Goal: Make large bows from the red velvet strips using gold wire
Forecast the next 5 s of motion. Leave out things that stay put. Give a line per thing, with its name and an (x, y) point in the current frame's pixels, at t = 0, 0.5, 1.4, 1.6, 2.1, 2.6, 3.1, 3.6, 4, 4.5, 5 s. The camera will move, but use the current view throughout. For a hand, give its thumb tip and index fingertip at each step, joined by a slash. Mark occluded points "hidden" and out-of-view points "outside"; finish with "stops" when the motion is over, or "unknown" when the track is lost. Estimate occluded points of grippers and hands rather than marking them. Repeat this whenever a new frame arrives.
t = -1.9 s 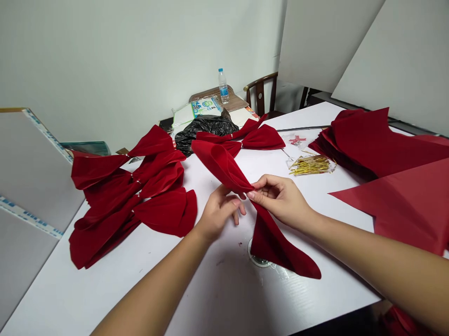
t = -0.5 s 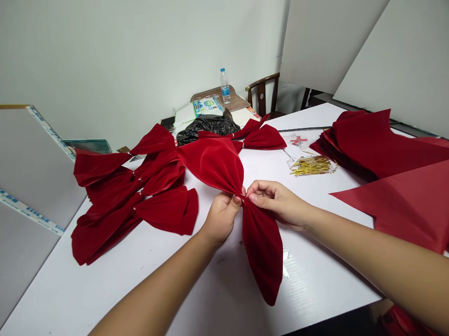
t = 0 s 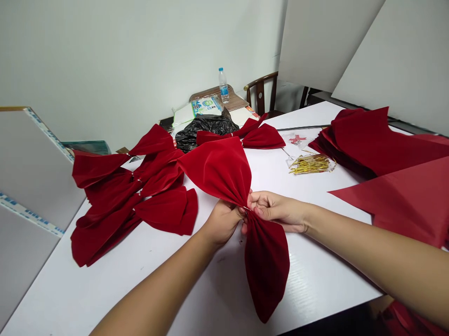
red velvet bow tied with gold wire: (246, 208) (248, 204) (251, 190) (248, 188) (251, 194) stops
left hand: (255, 204)/(250, 208) (252, 203)/(249, 200) (246, 194)/(241, 190) (244, 192)/(241, 195) (248, 197)/(244, 201) (248, 199)/(244, 196) (250, 198)/(245, 196) (250, 199)/(246, 200) stops
right hand: (258, 211)/(251, 211) (255, 211)/(247, 209) (246, 203)/(252, 189) (242, 201)/(250, 188) (249, 199)/(256, 194) (249, 192)/(255, 195) (250, 190)/(253, 193) (250, 193)/(253, 197) stops

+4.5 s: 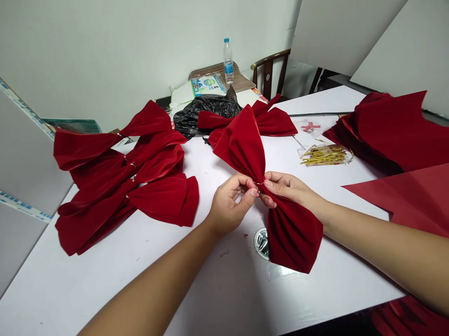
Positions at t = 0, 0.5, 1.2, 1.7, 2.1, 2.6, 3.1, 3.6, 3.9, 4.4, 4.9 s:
red velvet bow tied with gold wire: (260, 184) (261, 185) (262, 188) (261, 192) (261, 190) (260, 191) (263, 190) (276, 188) (270, 184) (266, 190) (266, 191)
left hand: (257, 191)/(252, 193) (256, 191)/(253, 193) (255, 193)/(259, 188) (253, 194)/(261, 192) (254, 195)/(259, 194) (253, 194)/(256, 193) (258, 189)/(256, 192) (275, 189)/(267, 195) (253, 184)/(255, 178) (257, 193)/(261, 192) (264, 191)/(262, 199)
right hand: (262, 181)/(265, 188) (261, 182)/(265, 189) (260, 184)/(263, 194) (257, 189)/(259, 198) (257, 186)/(261, 197) (259, 188)/(258, 198) (257, 196)/(266, 194) (274, 188)/(279, 194) (265, 187)/(273, 188) (262, 198)/(270, 195) (263, 193)/(272, 194)

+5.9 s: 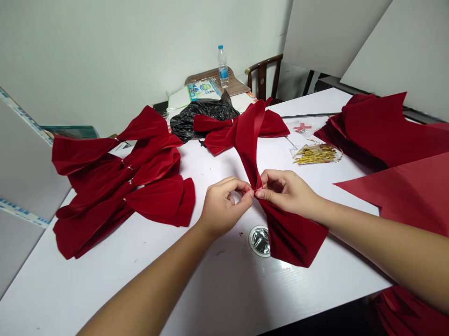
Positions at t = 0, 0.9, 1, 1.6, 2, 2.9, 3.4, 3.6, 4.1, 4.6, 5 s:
red velvet bow tied with gold wire: (257, 191) (258, 188) (257, 189) (259, 199) (258, 187) (257, 190) (256, 189) (256, 192) (258, 195) (260, 201) (255, 212)
left hand: (252, 192)/(251, 195) (249, 193)/(254, 192) (250, 194)/(254, 194) (258, 198)/(253, 205) (248, 193)/(254, 188) (252, 190)/(250, 193) (250, 194)/(252, 194) (251, 196)/(252, 199) (256, 197)/(255, 199) (263, 204)/(256, 202) (262, 211)/(250, 204)
right hand: (250, 197)/(263, 193) (251, 196)/(263, 193) (252, 198)/(263, 193) (256, 200)/(266, 201) (254, 195)/(265, 191) (251, 194)/(262, 192) (251, 198)/(263, 194) (251, 202)/(263, 197) (254, 199)/(267, 198) (262, 204)/(260, 199) (257, 224)/(254, 214)

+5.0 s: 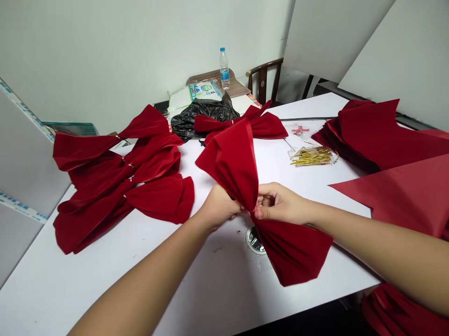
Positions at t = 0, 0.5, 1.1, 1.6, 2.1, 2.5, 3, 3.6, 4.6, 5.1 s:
red velvet bow tied with gold wire: (253, 210) (255, 190) (242, 183) (241, 184) (251, 160) (255, 107) (235, 122) (239, 121) stops
red velvet strip with notched ends: (410, 175) (410, 175) (410, 175) (410, 175) (410, 175) (410, 175) (410, 175) (410, 175) (447, 175) hidden
left hand: (259, 210)/(248, 203) (253, 191)/(251, 191) (244, 182)/(242, 189) (244, 182)/(239, 191) (248, 183)/(244, 186) (256, 193)/(251, 198) (255, 196)/(252, 200) (257, 197)/(254, 202) (258, 198)/(253, 204) (261, 199)/(256, 203)
right hand: (254, 221)/(252, 212) (250, 196)/(261, 192) (245, 208)/(244, 185) (255, 208)/(241, 187) (253, 180)/(253, 174) (249, 122)/(256, 122) (229, 107)/(234, 123) (394, 163)/(389, 157) (411, 86)/(400, 89) unknown

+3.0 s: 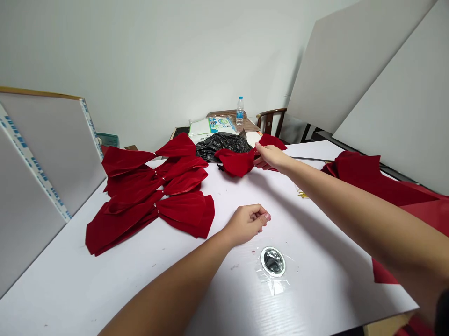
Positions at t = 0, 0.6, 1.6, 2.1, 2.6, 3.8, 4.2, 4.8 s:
red velvet strip with notched ends: (417, 205) (417, 205) (428, 216) hidden hidden (290, 254) (238, 208) (243, 209)
left hand: (273, 217)/(268, 221) (274, 218)/(269, 224) (275, 219)/(269, 225) (278, 220)/(271, 224) (282, 221)/(274, 225) (212, 121)/(206, 128) (149, 149)/(148, 144) unknown
right hand: (253, 143)/(254, 155) (385, 203)/(381, 198) (389, 147)/(382, 148) unknown

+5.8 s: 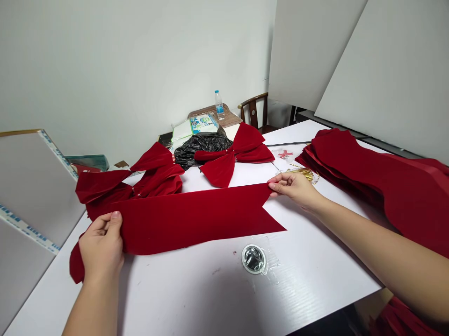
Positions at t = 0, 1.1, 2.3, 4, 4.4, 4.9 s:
red velvet strip with notched ends: (196, 217) (216, 230) hidden (227, 262) (227, 248) (234, 229)
left hand: (129, 212)/(119, 215) (203, 182)/(209, 191) (168, 272)/(207, 226) unknown
right hand: (268, 186)/(269, 184) (212, 196)/(206, 183) unknown

